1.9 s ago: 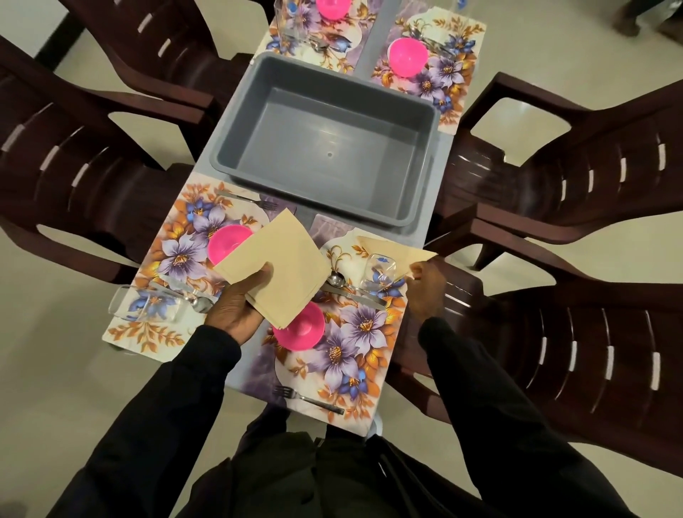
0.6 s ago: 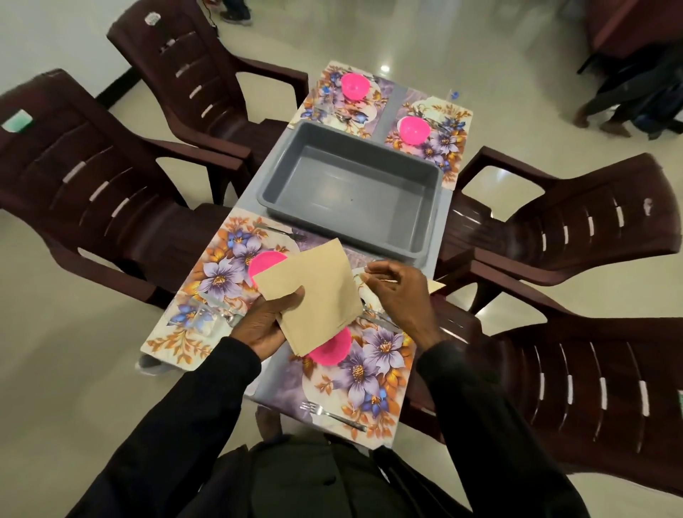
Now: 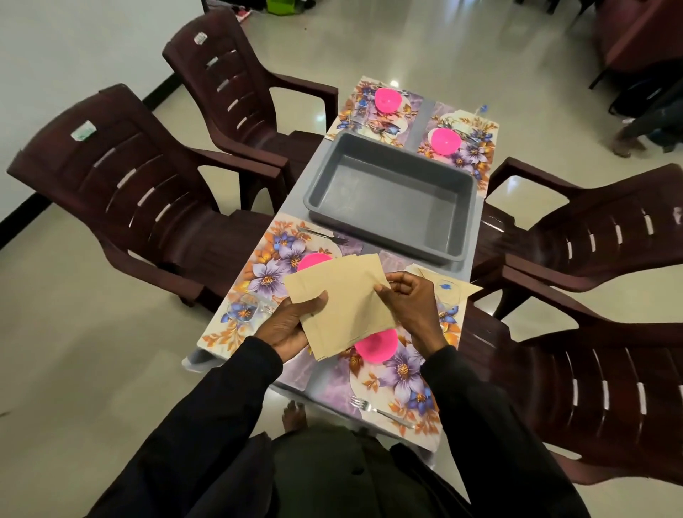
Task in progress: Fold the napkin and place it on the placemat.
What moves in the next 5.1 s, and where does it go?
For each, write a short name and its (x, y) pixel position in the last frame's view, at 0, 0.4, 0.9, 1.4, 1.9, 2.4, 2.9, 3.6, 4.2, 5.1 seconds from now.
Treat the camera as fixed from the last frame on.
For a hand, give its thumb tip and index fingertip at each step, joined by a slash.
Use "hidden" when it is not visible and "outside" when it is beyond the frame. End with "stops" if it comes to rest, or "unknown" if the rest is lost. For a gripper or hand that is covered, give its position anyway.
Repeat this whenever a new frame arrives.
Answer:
beige paper napkin: (357, 299) (352, 303) (360, 297) (364, 305) (349, 254) (269, 294) (243, 289) (257, 296) (296, 300) (282, 264)
beige paper napkin stack: (336, 304) (331, 308) (341, 303) (339, 317) (323, 318) (246, 288) (235, 326) (237, 334) (242, 326) (159, 269)
left hand: (327, 299)/(332, 282) (325, 303)/(325, 285) (334, 298)/(332, 283) (338, 304)/(335, 290) (303, 298)/(310, 291) (231, 269)/(253, 263) (218, 285)/(235, 275) (237, 315)/(243, 291) (255, 325)/(259, 297) (157, 280)/(154, 262)
right hand: (376, 287)/(381, 281) (366, 293)/(372, 273) (375, 292)/(378, 266) (383, 292)/(376, 284) (382, 245)/(380, 237) (305, 323)/(286, 314) (262, 283)/(275, 267) (295, 292)/(302, 292) (303, 298)/(304, 282) (286, 274)/(291, 264)

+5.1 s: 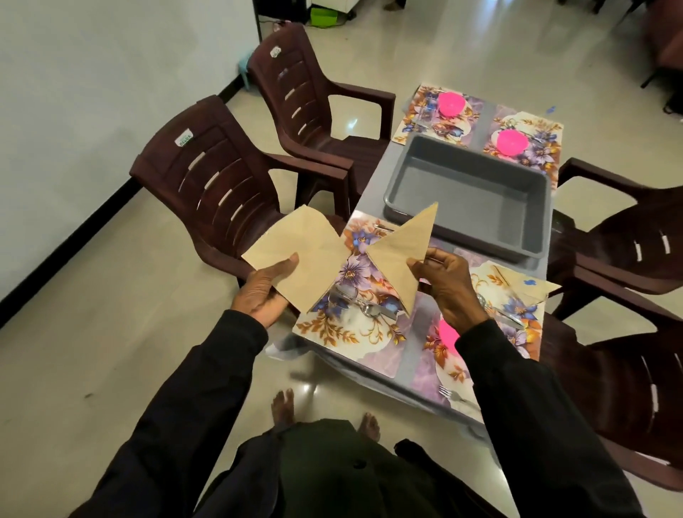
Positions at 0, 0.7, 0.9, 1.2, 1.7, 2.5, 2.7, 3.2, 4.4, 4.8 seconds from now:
beige paper napkin: (403, 252) (376, 316) (370, 330) (357, 340) (333, 331) (333, 331) (332, 327) (331, 329) (165, 262) hidden
beige paper napkin: hidden hidden hidden hidden hidden hidden hidden hidden (61, 193) outside
beige paper napkin stack: (299, 254) (265, 258) (261, 267) (254, 264) (237, 249) (239, 248) (241, 252) (227, 256) (54, 201) outside
left hand: (300, 264)/(292, 248) (263, 262)/(266, 249) (258, 270)/(260, 257) (251, 268)/(257, 255) (232, 249)/(245, 240) (234, 249)/(245, 240) (237, 253)/(248, 243) (223, 258)/(232, 245) (42, 192)/(64, 182) outside/(1, 153)
right hand: (409, 261)/(409, 252) (383, 331)/(392, 328) (374, 344)/(384, 344) (361, 353)/(371, 355) (335, 340)/(346, 349) (337, 349)/(359, 361) (330, 346)/(343, 341) (330, 344)/(345, 339) (88, 187)/(96, 189) (9, 142)/(32, 149)

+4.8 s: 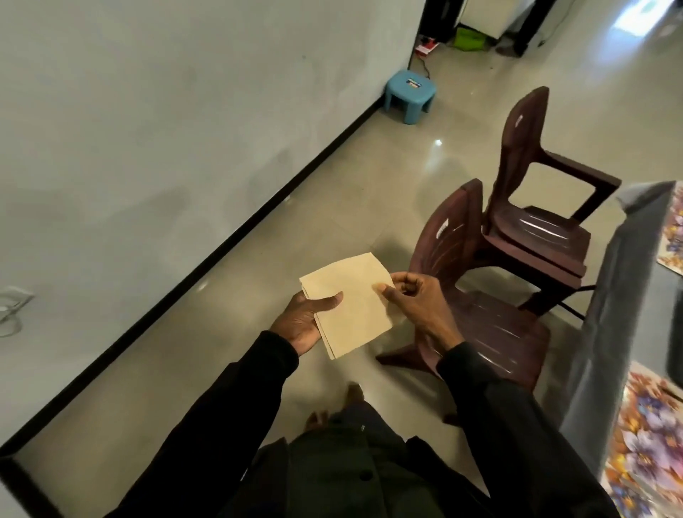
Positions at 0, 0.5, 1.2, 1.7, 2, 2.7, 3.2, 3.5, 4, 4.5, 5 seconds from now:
beige paper napkin: (350, 302) (341, 186) (390, 67) (396, 3) outside outside outside outside (630, 0) outside outside
beige paper napkin stack: (339, 312) (312, 216) (356, 102) (374, 45) (395, 44) (477, 27) (522, 18) (545, 9) (598, 28) (668, 51) outside
left hand: (343, 299)/(346, 281) (329, 204)/(332, 192) (371, 93)/(376, 85) (387, 34)/(394, 31) (402, 27)/(408, 29) (489, 7)/(493, 16) (539, 1)/(539, 15) outside/(566, 9) (618, 21)/(616, 33) outside/(682, 63) outside
right hand: (379, 285)/(382, 284) (367, 183)/(365, 187) (405, 97)/(411, 92) (412, 37)/(419, 33) (419, 30)/(424, 16) outside/(503, 2) (556, 0)/(558, 3) (570, 3)/(575, 6) (626, 27)/(618, 32) (679, 59)/(678, 63) outside

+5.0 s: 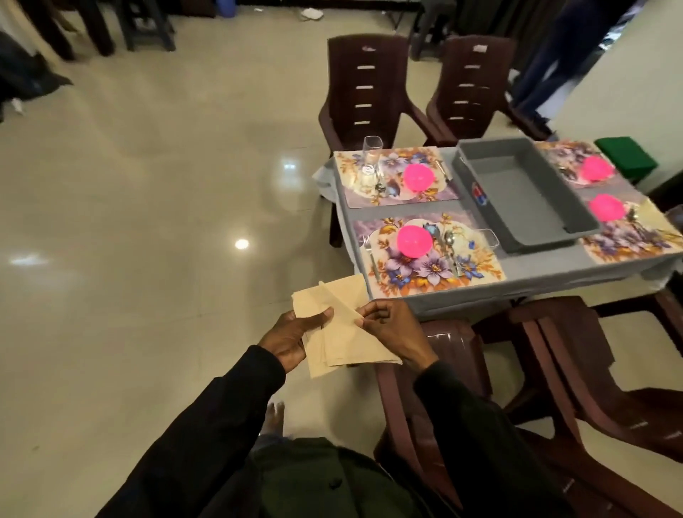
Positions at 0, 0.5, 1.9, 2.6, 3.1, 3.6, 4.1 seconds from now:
beige paper napkin: (351, 326) (396, 300) (475, 264) (478, 260) (489, 260) stops
beige paper napkin stack: (314, 331) (349, 268) (394, 218) (390, 217) (386, 218) (363, 194) (308, 149)
left hand: (330, 316)/(333, 305) (360, 263)/(364, 256) (394, 207)/(394, 208) (390, 207)/(389, 207) (387, 206)/(384, 208) (360, 180)/(365, 184) (296, 133)/(307, 142)
right hand: (355, 322)/(358, 320) (405, 280)/(403, 277) (492, 259)/(493, 255) (482, 269)/(485, 267) (502, 271)/(496, 262) (403, 198)/(405, 193) (318, 152)/(327, 143)

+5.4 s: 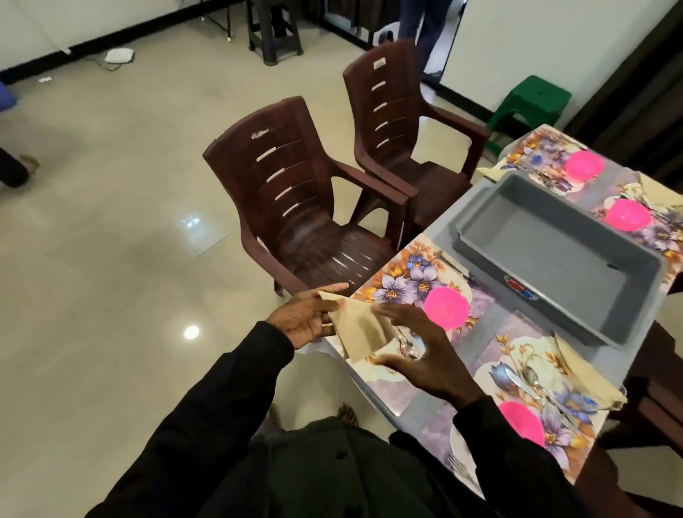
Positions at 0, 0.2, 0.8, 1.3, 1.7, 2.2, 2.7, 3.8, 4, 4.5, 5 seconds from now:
beige paper napkin stack: (359, 326) (356, 302) (340, 258) (330, 292) (348, 312) (369, 371) (360, 346) (350, 336) (351, 338) (350, 335) (346, 326)
left hand: (344, 306)/(349, 290) (346, 281)/(355, 269) (335, 227)/(347, 238) (330, 278)/(345, 272) (332, 303)/(341, 296) (346, 272)/(353, 277) (342, 230)/(349, 234) (334, 208)/(342, 214) (332, 209)/(341, 215) (325, 207)/(333, 212) (317, 213)/(325, 217)
right hand: (373, 357)/(378, 310) (375, 308)/(382, 277) (357, 266)/(367, 261) (339, 294)/(349, 292) (352, 320)/(365, 320) (366, 380)/(371, 382) (351, 348)/(355, 350) (349, 338)/(360, 349) (343, 337)/(353, 344) (343, 337)/(355, 344) (335, 326)/(341, 329)

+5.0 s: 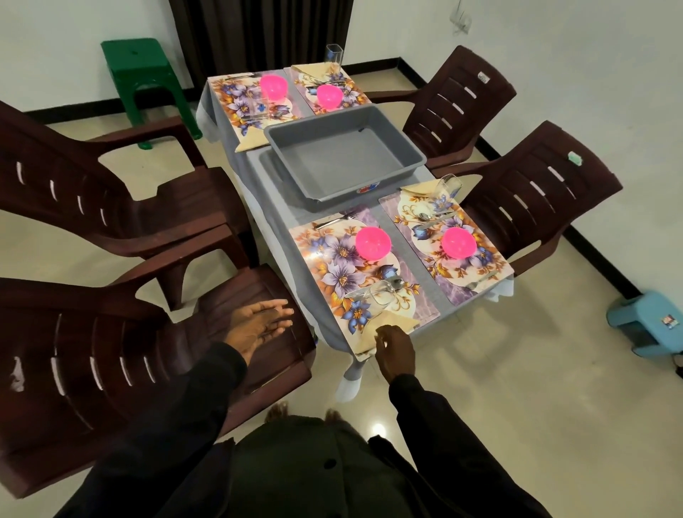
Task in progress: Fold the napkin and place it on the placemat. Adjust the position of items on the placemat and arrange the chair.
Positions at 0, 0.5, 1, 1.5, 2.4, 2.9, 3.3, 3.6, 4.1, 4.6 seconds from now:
left hand: (282, 310)/(285, 305) (301, 321)/(306, 317) (255, 336)/(260, 332) outside outside outside outside outside outside outside/(37, 5)
right hand: (379, 338)/(379, 333) (376, 328)/(375, 326) (327, 316)/(320, 317) (97, 370)/(99, 364) outside outside outside outside outside (33, 17)/(42, 25)

